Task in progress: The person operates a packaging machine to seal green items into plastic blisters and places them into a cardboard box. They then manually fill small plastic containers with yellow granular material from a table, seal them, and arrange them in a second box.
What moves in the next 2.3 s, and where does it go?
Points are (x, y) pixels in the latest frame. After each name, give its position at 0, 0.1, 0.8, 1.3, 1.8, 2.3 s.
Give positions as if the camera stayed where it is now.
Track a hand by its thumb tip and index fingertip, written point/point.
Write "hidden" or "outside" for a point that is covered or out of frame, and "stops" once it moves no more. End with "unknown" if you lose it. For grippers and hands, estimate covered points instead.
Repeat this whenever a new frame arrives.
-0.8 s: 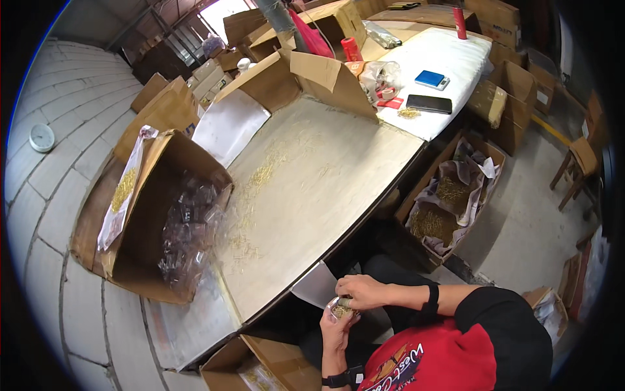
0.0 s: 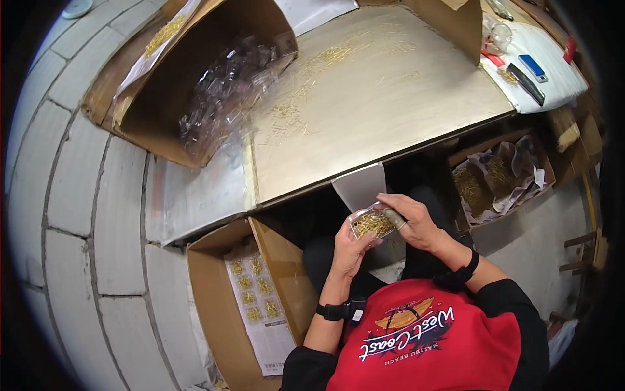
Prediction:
small clear plastic box of gold pins: (372, 223) (370, 223) (369, 229) (364, 227) (361, 219) (359, 224)
left hand: (374, 232)/(367, 212) (366, 227)/(365, 211) (357, 217)/(365, 215) (352, 220)/(362, 209) (366, 234)/(356, 208) (342, 214)/(355, 205)
right hand: (389, 213)/(382, 196) (388, 215)/(382, 196) (381, 232)/(371, 209) (378, 235)/(371, 206) (384, 230)/(378, 207) (371, 233)/(361, 206)

